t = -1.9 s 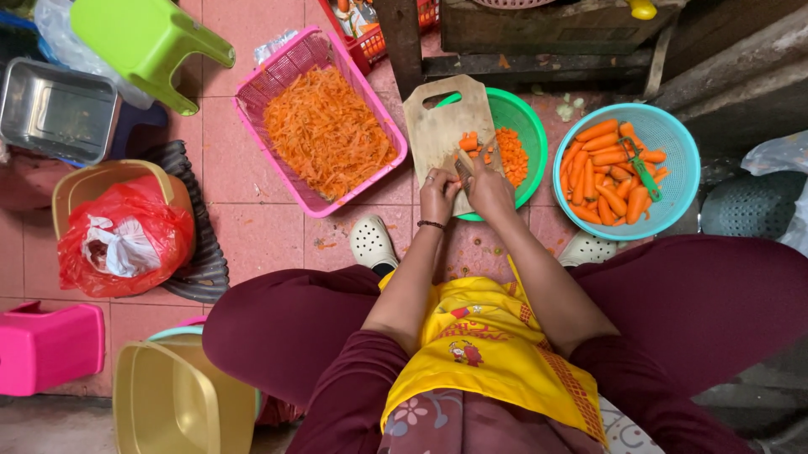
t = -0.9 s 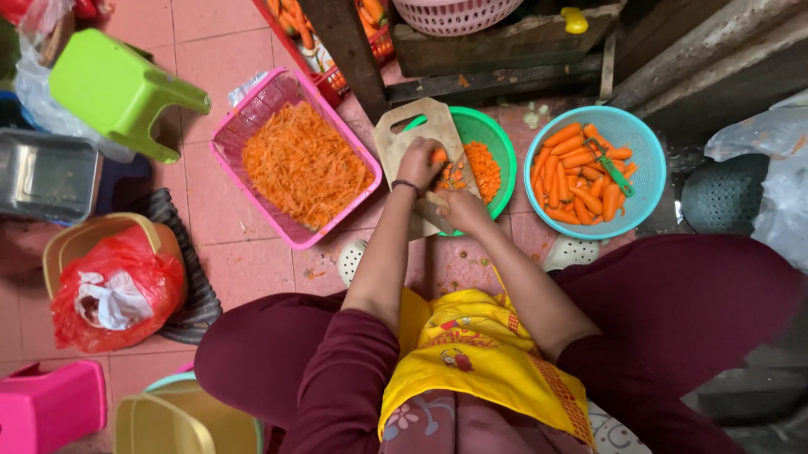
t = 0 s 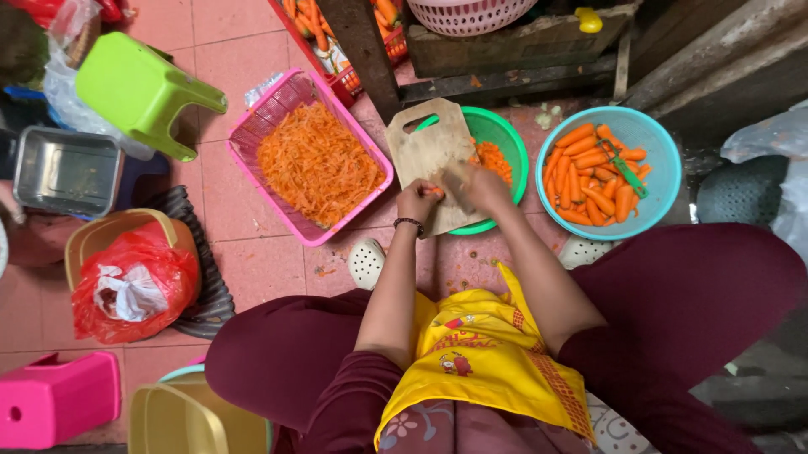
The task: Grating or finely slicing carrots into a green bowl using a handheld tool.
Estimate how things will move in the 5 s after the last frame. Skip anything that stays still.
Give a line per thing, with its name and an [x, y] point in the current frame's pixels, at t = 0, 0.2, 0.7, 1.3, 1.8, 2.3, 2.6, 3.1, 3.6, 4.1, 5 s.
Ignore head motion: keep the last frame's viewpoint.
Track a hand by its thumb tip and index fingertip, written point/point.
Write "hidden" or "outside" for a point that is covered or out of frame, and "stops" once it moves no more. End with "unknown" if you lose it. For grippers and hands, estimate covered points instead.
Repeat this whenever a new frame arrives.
wood-handled slicing blade: [454, 184] [482, 167] [457, 176] [461, 175] [458, 183] [455, 181] [458, 184] [470, 173] [460, 177] [457, 180] [496, 162]
cut carrot piece: [434, 192] [442, 189] [445, 189] [452, 194] [454, 201] [455, 197] [457, 202] [457, 201] [455, 199] [453, 201] [460, 186]
left hand: [442, 196]/[437, 189] [446, 192]/[441, 188] [449, 192]/[443, 188] [454, 197]/[449, 189] [450, 198]/[446, 194] [451, 198]/[447, 195] [450, 198]/[449, 197] [450, 201]/[453, 195] [458, 203]/[453, 194] [457, 200]/[452, 197] [478, 193]/[475, 179]
right hand: [463, 180]/[467, 171] [480, 177]/[486, 170] [458, 192]/[457, 180] [465, 192]/[463, 175] [464, 198]/[460, 185] [466, 199]/[458, 184] [468, 202]/[459, 185] [479, 184]/[478, 172] [469, 199]/[467, 184] [465, 198]/[463, 189] [498, 171]/[505, 156]

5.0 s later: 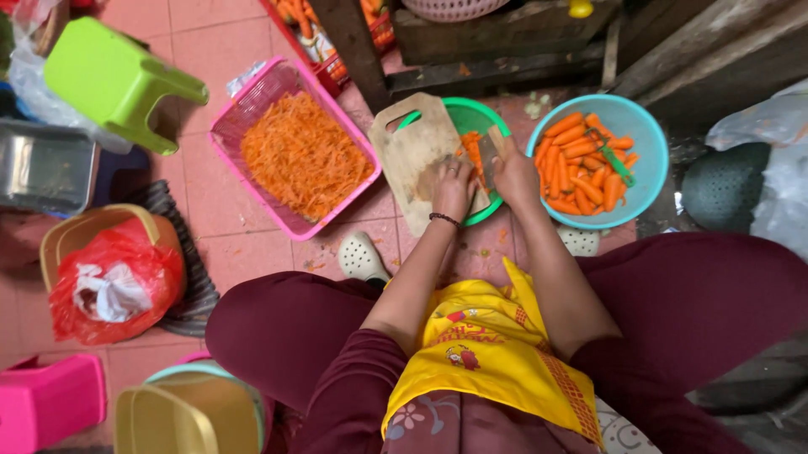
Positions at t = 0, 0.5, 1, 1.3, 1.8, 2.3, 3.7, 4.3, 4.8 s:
wood-handled slicing blade: [492, 151] [485, 150] [460, 162] [448, 164] [447, 165] [448, 165] [448, 165] [451, 172] [475, 153]
cut carrot piece: [455, 176] [459, 167] [436, 180] [440, 184] [442, 184] [442, 183] hidden [443, 192] hidden
left hand: [474, 183]/[470, 169] [457, 166]/[458, 160] [440, 180]/[433, 175] [442, 182]/[436, 180] [441, 183]/[437, 182] [437, 183]/[436, 180] [447, 184]/[443, 178] [432, 188]/[431, 189] [416, 192]/[412, 185]
right hand: [494, 160]/[501, 145] [487, 160]/[492, 150] [468, 172]/[472, 164] [451, 182]/[452, 168] [452, 183]/[453, 175] [455, 178]/[457, 167] [451, 186]/[451, 175] [450, 193]/[453, 184] [475, 163]/[478, 152]

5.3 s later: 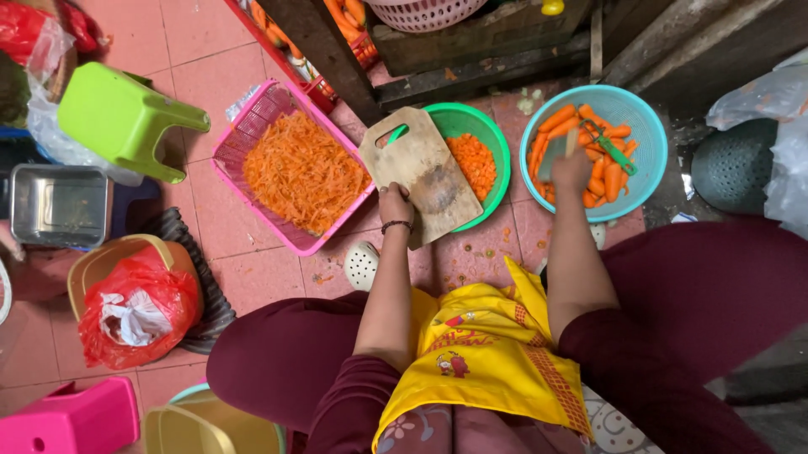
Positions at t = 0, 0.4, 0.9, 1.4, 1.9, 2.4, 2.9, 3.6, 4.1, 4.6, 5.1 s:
wood-handled slicing blade: [558, 154] [547, 163] [489, 141] [451, 167] [446, 169] [450, 169] [441, 172] [471, 229] [451, 175] [455, 198] [434, 170]
small peeled carrot: hidden hidden hidden [420, 183] [431, 195] [440, 191] [440, 190] [419, 184] [445, 194] [421, 172] [432, 187]
left hand: [404, 201]/[404, 196] [403, 206]/[404, 198] [412, 176]/[431, 186] [413, 186]/[398, 162] [417, 177]/[417, 171] [439, 200]/[437, 186] [437, 196]/[440, 185] [429, 189]/[422, 174] [448, 201]/[446, 190] [427, 176]/[421, 162] [438, 195]/[434, 183]
right hand: [559, 155]/[570, 151] [542, 169]/[554, 166] [490, 147]/[495, 142] [456, 178]/[458, 164] [451, 180]/[455, 170] [455, 178]/[457, 167] [448, 182]/[443, 164] [467, 221]/[467, 215] [457, 192]/[457, 172] [459, 207]/[456, 196] [441, 181]/[438, 169]

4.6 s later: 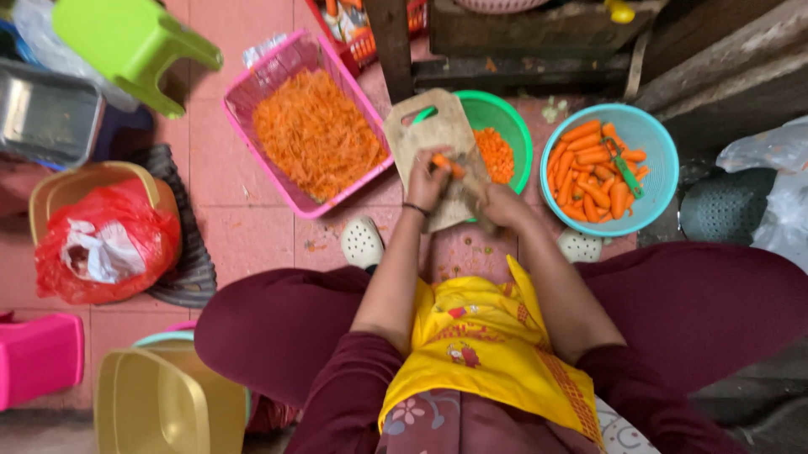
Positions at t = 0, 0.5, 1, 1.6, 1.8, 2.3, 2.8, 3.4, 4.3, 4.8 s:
wood-handled slicing blade: [477, 197] [459, 165] [464, 168] [462, 166] [461, 165] [463, 172] [457, 173] [471, 172] [458, 172] [456, 171]
small peeled carrot: [446, 164] [451, 182] [453, 187] stops
left hand: [451, 169]/[448, 154] [455, 190]/[454, 177] [449, 186]/[448, 173] [452, 184]/[451, 178] [452, 185]/[451, 179] [454, 185]/[447, 178] [450, 188]/[447, 183] [447, 186]/[455, 184] [450, 191]/[448, 185] [449, 187]/[447, 186]
right hand: [481, 206]/[478, 195] [465, 177]/[464, 164] [467, 183]/[472, 173] [466, 184]/[470, 175] [464, 182]/[468, 176] [464, 186]/[470, 168] [460, 188]/[462, 180] [474, 176]/[481, 166] [461, 189]/[461, 177] [462, 190]/[460, 180]

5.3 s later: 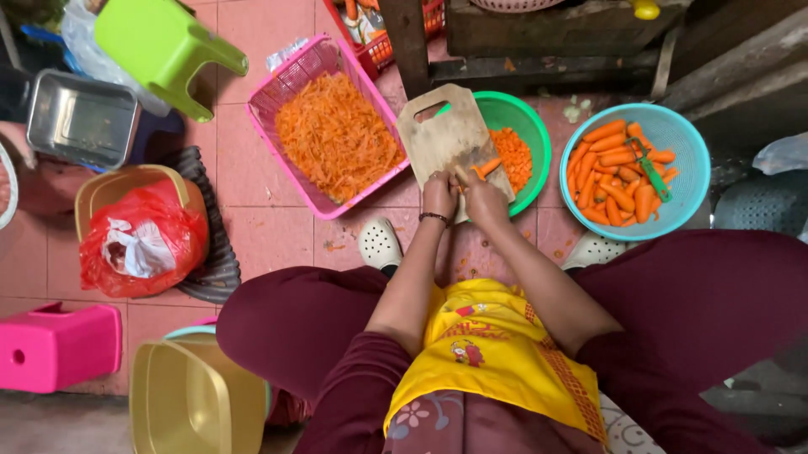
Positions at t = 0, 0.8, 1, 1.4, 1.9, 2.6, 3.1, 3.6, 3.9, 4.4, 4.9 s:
wood-handled slicing blade: [463, 174] [451, 205] [477, 167] [464, 166] [458, 168] [470, 170] [462, 171] [458, 175] [456, 173] [457, 174] [485, 159]
small peeled carrot: [454, 188] [433, 150] [448, 183] [454, 182] [455, 185] [453, 186] [458, 187] [455, 190] [450, 191] hidden hidden
left hand: [456, 187]/[452, 187] [431, 152]/[437, 142] [450, 186]/[454, 173] [454, 183]/[448, 177] [456, 183]/[448, 180] [455, 190]/[451, 181] [456, 186]/[455, 183] [453, 187]/[453, 185] [451, 186]/[450, 184] [446, 178]/[445, 180] [424, 187]/[421, 178]
right hand: [468, 193]/[468, 181] [453, 205]/[454, 198] [479, 179]/[483, 173] [467, 182]/[466, 170] [465, 184]/[462, 173] [476, 183]/[479, 171] [467, 189]/[467, 176] [463, 189]/[463, 178] [463, 185]/[463, 175] [461, 186]/[461, 174] [486, 166]/[491, 157]

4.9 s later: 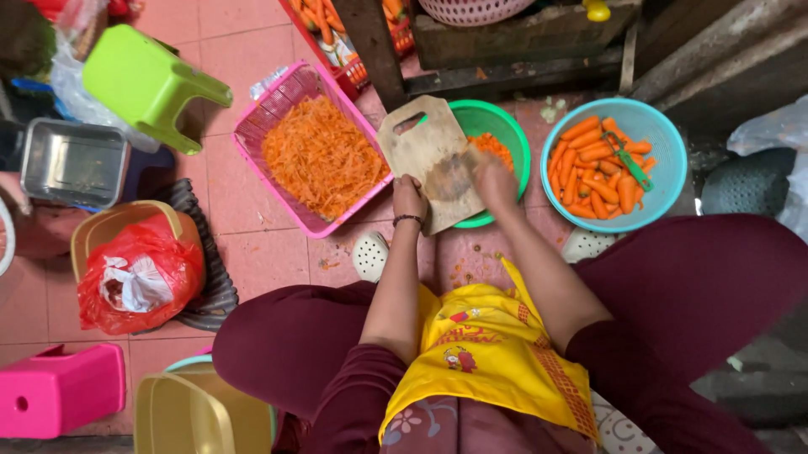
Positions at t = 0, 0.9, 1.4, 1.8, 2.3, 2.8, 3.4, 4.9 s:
wood-handled slicing blade: [473, 163] [568, 170] [577, 160] [598, 140] [448, 171] [448, 165] [450, 166] [456, 168]
short peeled carrot: hidden hidden hidden hidden [439, 148] [440, 178] [452, 183] [451, 185]
left hand: [418, 195]/[414, 186] [406, 206]/[384, 181] [479, 161]/[479, 155] [497, 164]/[492, 167] [410, 170]/[404, 168] [435, 178]/[434, 173] [445, 180]/[445, 175] [445, 183]/[444, 178]
right hand: [475, 169]/[480, 161] [561, 167]/[571, 167] [570, 159]/[585, 159] [594, 139]/[606, 142] [448, 172]/[455, 165] [448, 179]/[450, 166] [454, 176]/[458, 168] [456, 179]/[464, 172]

